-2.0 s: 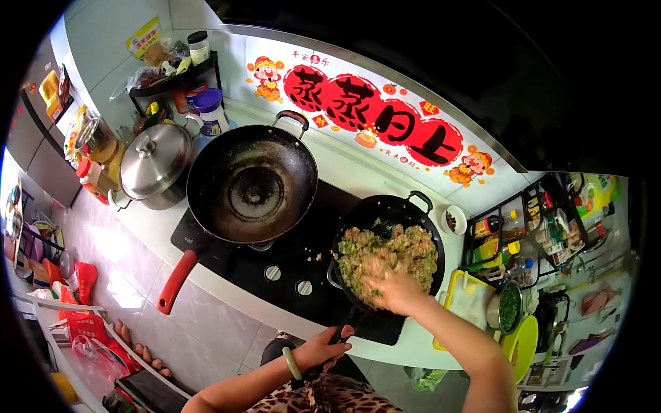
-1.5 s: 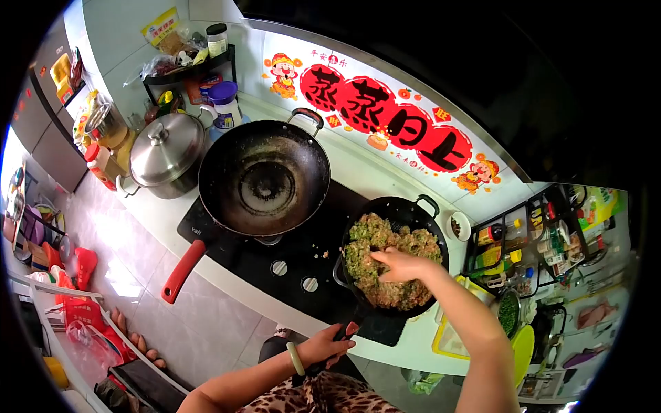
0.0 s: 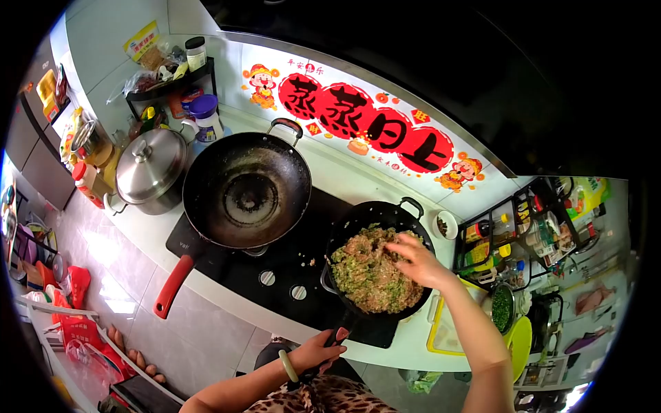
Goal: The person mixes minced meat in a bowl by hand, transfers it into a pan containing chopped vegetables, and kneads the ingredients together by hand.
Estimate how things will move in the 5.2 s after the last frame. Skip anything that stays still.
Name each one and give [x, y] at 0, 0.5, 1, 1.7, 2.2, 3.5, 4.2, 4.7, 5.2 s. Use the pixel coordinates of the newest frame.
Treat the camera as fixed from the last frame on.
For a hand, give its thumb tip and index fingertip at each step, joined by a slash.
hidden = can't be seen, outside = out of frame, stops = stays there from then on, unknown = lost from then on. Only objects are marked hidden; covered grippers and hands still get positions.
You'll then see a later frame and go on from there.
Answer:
right hand: [389, 250]/[382, 228] [356, 218]/[362, 212] [365, 261]/[357, 246] [342, 214]/[342, 215] [373, 279]/[371, 262] [325, 252]/[329, 249] [339, 252]/[336, 244] [324, 251]/[327, 246] [346, 213]/[348, 210]

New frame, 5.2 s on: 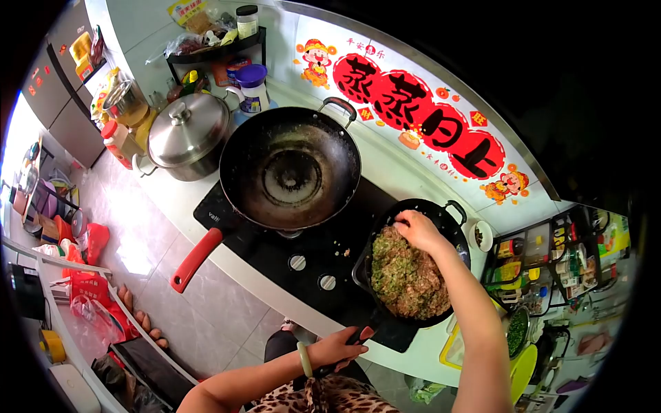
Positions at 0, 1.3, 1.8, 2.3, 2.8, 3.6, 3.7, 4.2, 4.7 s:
right hand: [388, 209]/[390, 206] [407, 207]/[405, 201] [405, 276]/[398, 263] [421, 268]/[415, 249] [425, 215]/[426, 220] [395, 271]/[394, 267] [416, 268]/[411, 257] [390, 226]/[382, 222] [414, 270]/[402, 258]

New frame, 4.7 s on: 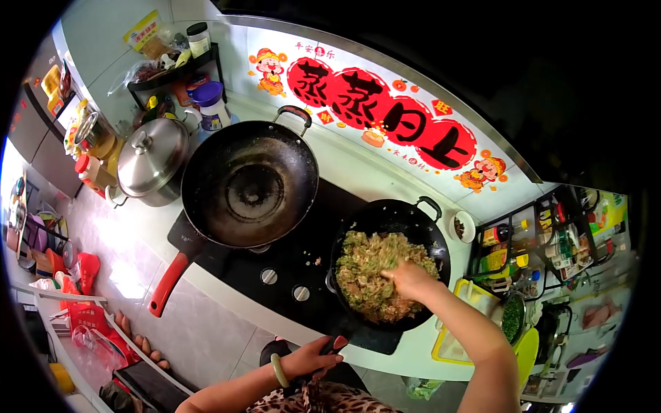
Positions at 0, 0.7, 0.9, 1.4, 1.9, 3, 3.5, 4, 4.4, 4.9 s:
right hand: [391, 270]/[378, 259] [347, 212]/[346, 211] [350, 259]/[348, 251] [384, 257]/[387, 250] [417, 235]/[420, 233] [376, 264]/[366, 244] [415, 217]/[414, 215] [379, 292]/[380, 262] [393, 265]/[385, 249] [351, 208]/[346, 208]

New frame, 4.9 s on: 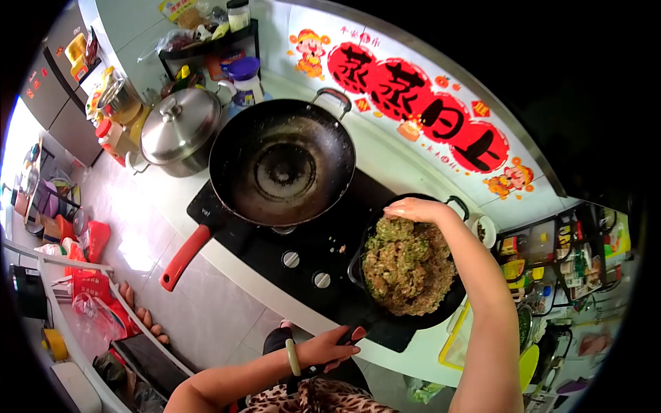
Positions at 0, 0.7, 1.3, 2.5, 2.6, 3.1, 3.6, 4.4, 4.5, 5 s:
minced meat and vegetable mixture: [408, 265] [409, 268] [417, 256] [417, 263] [418, 265] [424, 262] stops
right hand: [381, 200]/[375, 200] [416, 255]/[412, 246] [374, 282]/[367, 271] [426, 257]/[421, 239] [395, 239]/[389, 227] [385, 284]/[381, 269] [425, 288]/[413, 266] [407, 279]/[393, 252] [399, 286]/[379, 262] [410, 251]/[398, 238]

